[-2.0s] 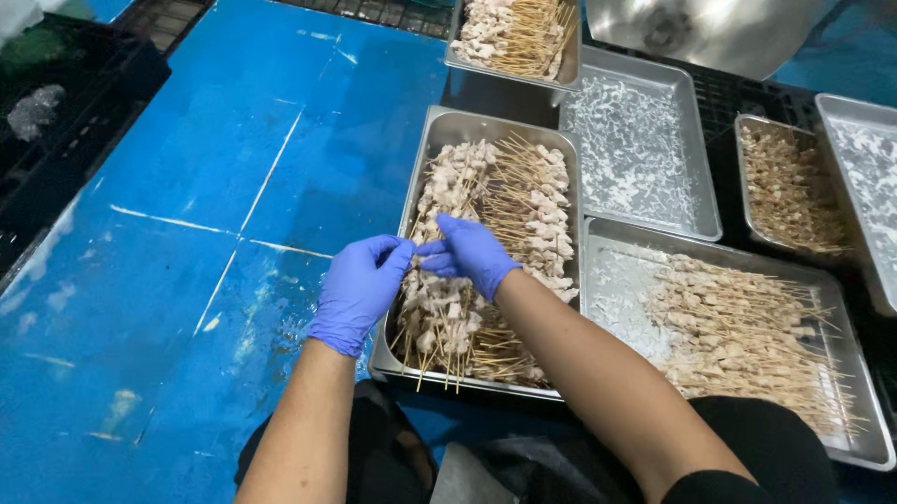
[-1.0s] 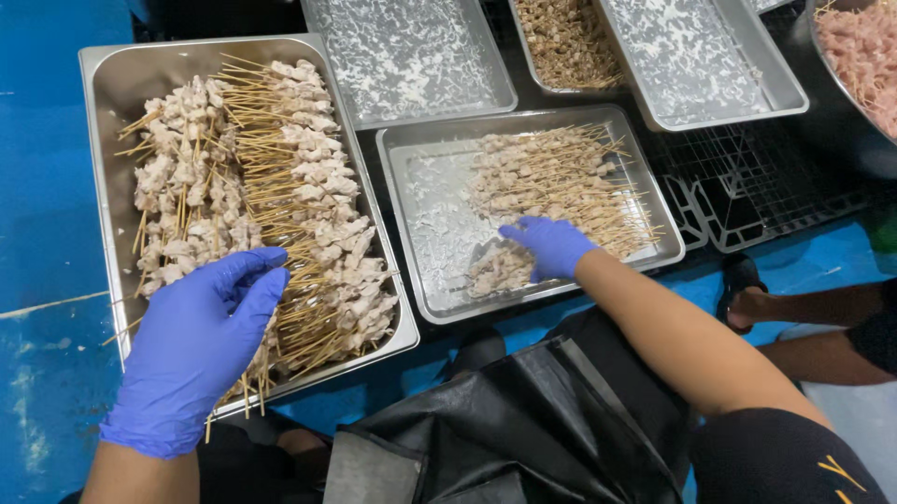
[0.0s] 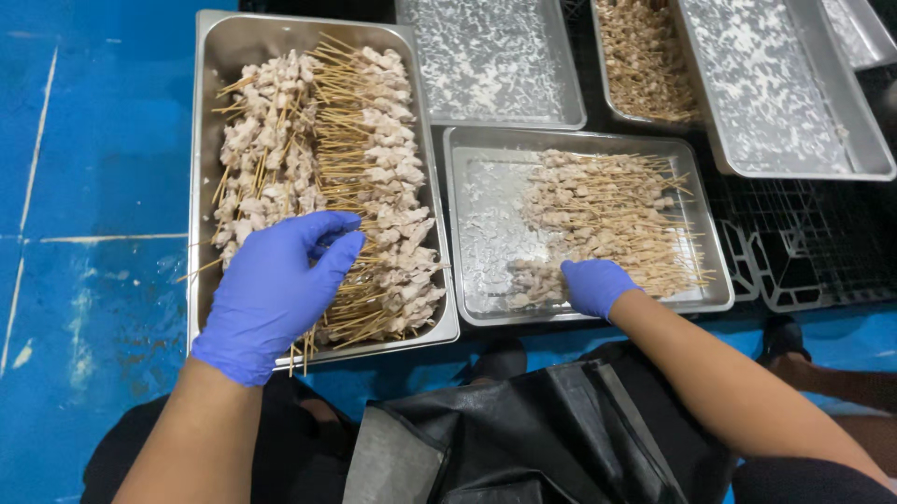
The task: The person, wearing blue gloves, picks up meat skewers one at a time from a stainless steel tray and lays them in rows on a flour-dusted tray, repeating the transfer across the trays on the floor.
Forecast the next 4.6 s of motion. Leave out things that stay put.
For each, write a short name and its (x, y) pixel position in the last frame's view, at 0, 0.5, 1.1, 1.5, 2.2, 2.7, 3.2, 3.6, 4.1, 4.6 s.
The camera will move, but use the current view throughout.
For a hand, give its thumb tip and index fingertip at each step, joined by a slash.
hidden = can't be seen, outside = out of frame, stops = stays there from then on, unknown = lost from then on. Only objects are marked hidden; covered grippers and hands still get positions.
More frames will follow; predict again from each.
bunch of meat skewers: (544, 283) (546, 286) (512, 203) (340, 167) (336, 138) (324, 178) (294, 173) (302, 179) (247, 208) (291, 202)
left hand: (358, 242)/(350, 222) (414, 277)/(412, 267) (490, 311)/(485, 305) (374, 229)/(389, 241) (237, 246)/(254, 249) (355, 254)/(361, 263) (340, 255)/(349, 253) (327, 253)/(333, 253) (257, 246)/(257, 248) (328, 248)/(336, 245)
right hand: (569, 288)/(575, 278) (573, 301)/(579, 310) (547, 225)/(550, 242) (382, 202)/(370, 195) (366, 170)/(360, 181) (357, 210)/(345, 224) (333, 226)/(322, 211) (338, 206)/(330, 226) (377, 196)/(365, 212) (343, 258)/(337, 260)

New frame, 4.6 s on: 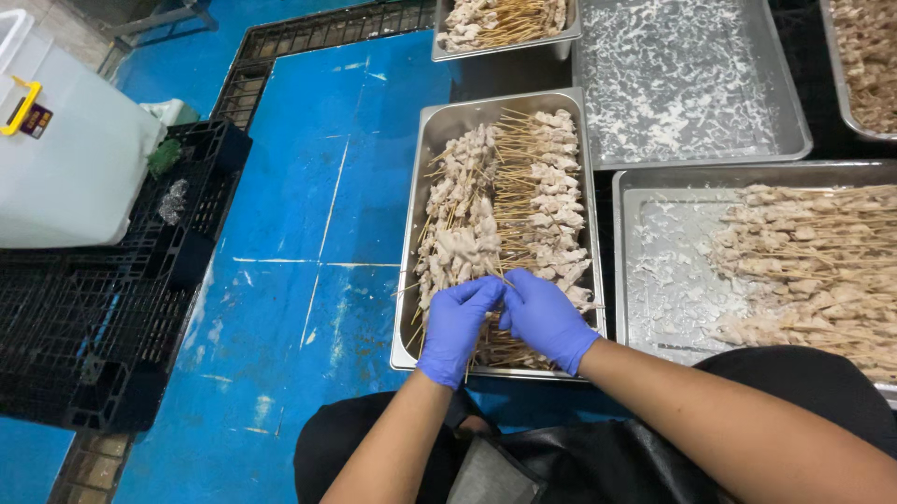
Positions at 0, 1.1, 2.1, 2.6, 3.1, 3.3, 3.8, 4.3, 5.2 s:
bunch of meat skewers: (469, 246) (443, 252) (459, 235) (455, 236) (463, 248) (451, 246) (456, 253) (456, 239) hidden
left hand: (495, 284)/(503, 283) (460, 275)/(470, 276) (451, 276)/(446, 281) (441, 258)/(428, 244) (474, 280)/(486, 283) (449, 272)/(456, 277) (455, 279)/(453, 290) (487, 264)/(476, 268) (490, 333)/(492, 301)
right hand: (506, 293)/(502, 296) (483, 289)/(480, 305) (517, 260)/(510, 273) (514, 264)/(504, 283) (488, 304)/(481, 321) (480, 315)/(474, 331) (523, 272)/(508, 274) (517, 272)/(502, 265) (648, 191)/(630, 181)

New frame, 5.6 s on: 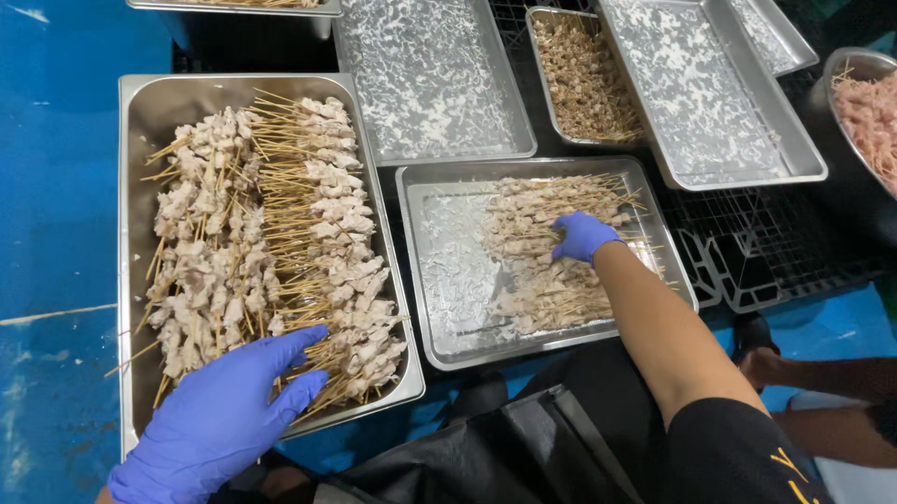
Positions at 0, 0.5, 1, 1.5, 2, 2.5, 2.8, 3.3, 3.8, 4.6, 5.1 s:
bunch of meat skewers: (530, 241) (520, 239) (514, 224) (493, 193) (301, 223) (220, 241) (227, 250) (247, 241) (256, 239) (227, 241) (263, 249)
left hand: (322, 381)/(321, 334) (335, 364)/(331, 322) (330, 362)/(332, 316) (382, 357)/(382, 333) (343, 282)/(359, 278) (268, 317)/(285, 308) (263, 308)/(280, 314) (274, 306)/(292, 304) (274, 310)/(293, 307) (260, 310)/(279, 305) (290, 314)/(300, 301)
right hand: (549, 259)/(551, 226) (534, 258)/(543, 234) (525, 229)/(531, 230) (525, 196)/(521, 212) (348, 266)/(335, 266) (278, 308)/(262, 292) (290, 344)/(288, 313) (336, 290)/(336, 291) (347, 279)/(340, 295) (392, 230)/(376, 243) (336, 283)/(327, 284)

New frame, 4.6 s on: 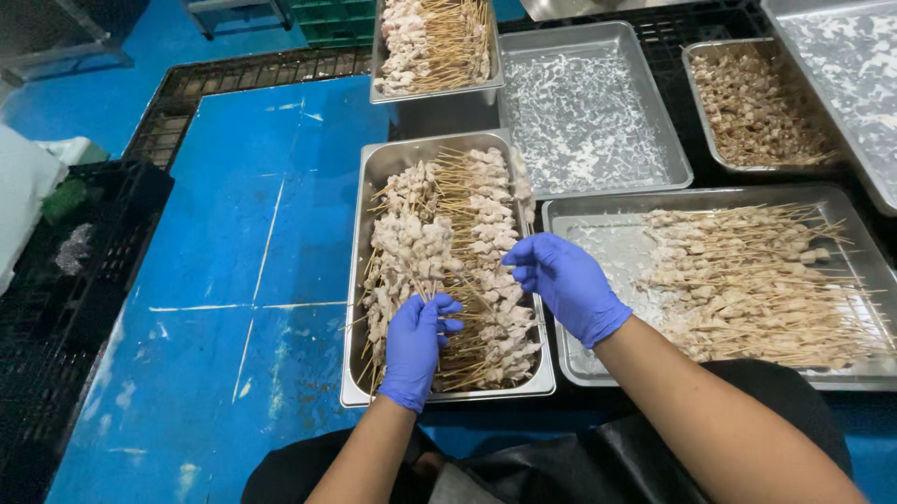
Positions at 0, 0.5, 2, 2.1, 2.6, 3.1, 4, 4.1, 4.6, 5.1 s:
bunch of meat skewers: (416, 252) (438, 259) (476, 255) (469, 255) (472, 265) (466, 256) (458, 267) (457, 266) (505, 238) (464, 256)
left hand: (432, 303)/(445, 302) (452, 307)/(460, 300) (467, 315)/(472, 297) (460, 315)/(465, 302) (471, 320)/(474, 309) (461, 315)/(465, 303) (467, 320)/(472, 307) (467, 320)/(472, 307) (450, 317)/(452, 302) (473, 313)/(473, 299)
right hand: (534, 244)/(520, 254) (487, 287)/(481, 290) (484, 295)/(483, 305) (487, 292)/(483, 300) (477, 320)/(475, 311) (474, 318)/(471, 303) (471, 324)/(466, 313) (470, 324)/(465, 313) (502, 289)/(496, 284) (476, 312)/(471, 310)

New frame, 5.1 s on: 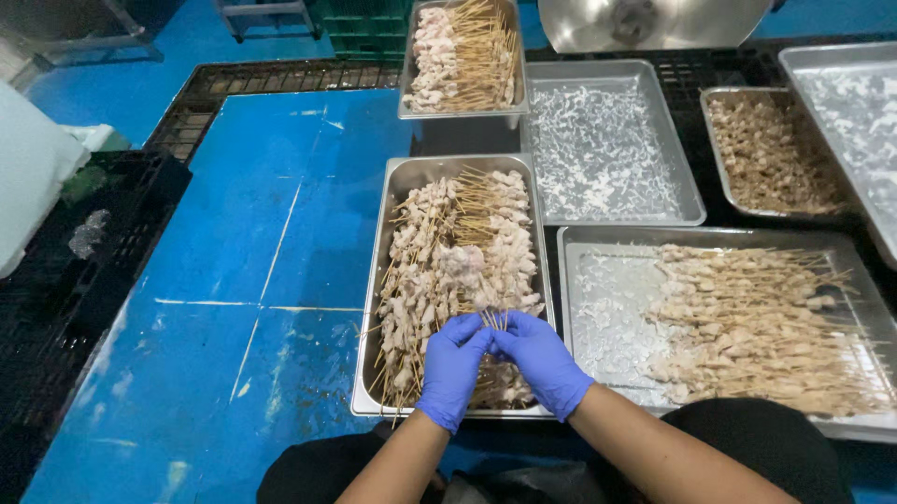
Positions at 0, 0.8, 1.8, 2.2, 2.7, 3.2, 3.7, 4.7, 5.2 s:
bunch of meat skewers: (484, 276) (523, 75) hidden hidden hidden hidden hidden hidden hidden
large bunch of meat skewers: hidden hidden hidden (706, 383) (702, 385) (703, 382) (690, 373) (540, 260) (464, 265)
left hand: (489, 332)/(489, 319) (476, 306)/(474, 285) (490, 356)/(499, 329) (534, 421)/(559, 388) (571, 431)/(585, 405) (566, 428)/(572, 402) (577, 434)/(581, 410) (563, 331)/(585, 335) (476, 329)/(478, 319)
right hand: (491, 332)/(486, 329) (523, 115)/(525, 118) (700, 243)/(701, 238) (753, 354)/(760, 352) (736, 376)/(735, 371) (748, 392)/(757, 391) (712, 375)/(726, 386) (577, 330)/(578, 332) (476, 335)/(479, 317)

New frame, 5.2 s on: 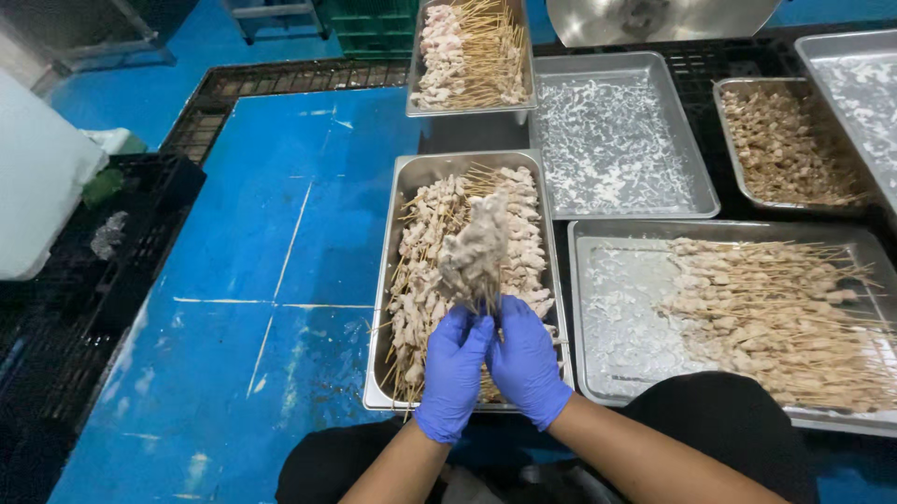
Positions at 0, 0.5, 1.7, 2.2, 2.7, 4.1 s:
large bunch of meat skewers: (476, 259) (422, 267) (419, 274) (440, 285) (424, 277) (405, 274)
left hand: (490, 321)/(492, 312) (412, 326)/(417, 314) (427, 319)/(439, 315) (463, 335)/(473, 337) (434, 323)/(447, 317) (419, 320)/(430, 310)
right hand: (489, 328)/(493, 310) (421, 349)/(429, 319) (533, 250)/(529, 258) (463, 326)/(466, 335) (493, 298)/(496, 313) (510, 275)/(516, 286)

